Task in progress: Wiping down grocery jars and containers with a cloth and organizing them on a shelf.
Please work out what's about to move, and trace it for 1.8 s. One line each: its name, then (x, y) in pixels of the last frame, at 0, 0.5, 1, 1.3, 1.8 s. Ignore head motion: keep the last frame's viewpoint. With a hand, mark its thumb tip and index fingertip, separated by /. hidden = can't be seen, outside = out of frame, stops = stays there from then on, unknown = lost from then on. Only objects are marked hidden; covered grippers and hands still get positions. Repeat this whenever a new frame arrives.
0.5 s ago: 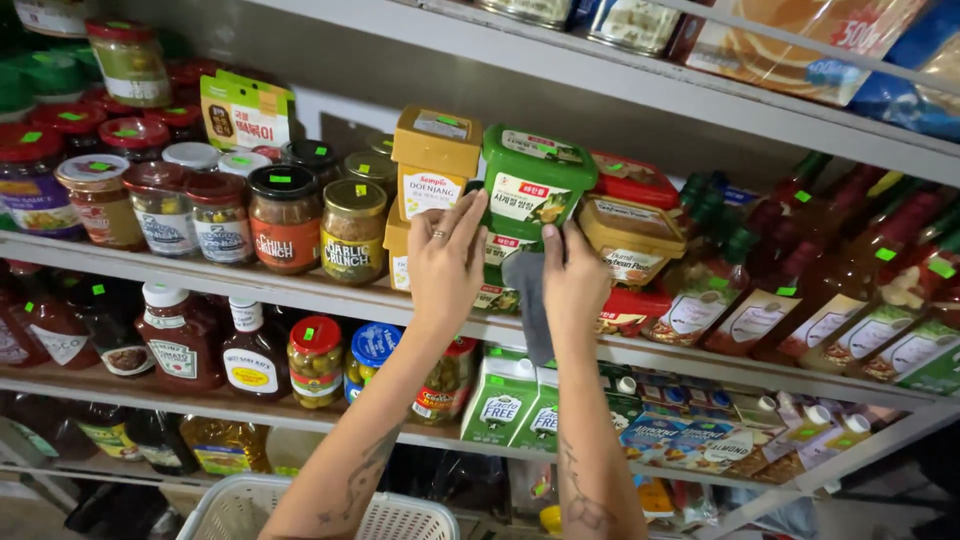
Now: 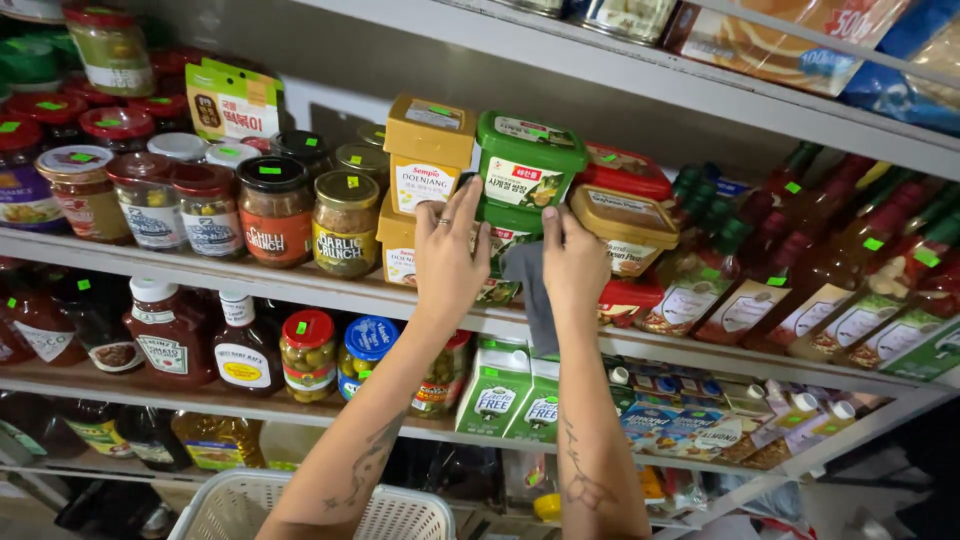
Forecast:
grey cloth: (531, 291) (503, 338) stops
green ssamjang paste tub: (528, 164) (552, 168) stops
left hand: (480, 228)/(474, 180) (468, 289)/(448, 251) (467, 288)/(456, 261) (472, 299)/(465, 263) (473, 289)/(467, 261)
right hand: (548, 209)/(555, 203) (524, 282)/(543, 259) (533, 295)/(537, 278) (539, 297)/(543, 278) (537, 300)/(545, 276)

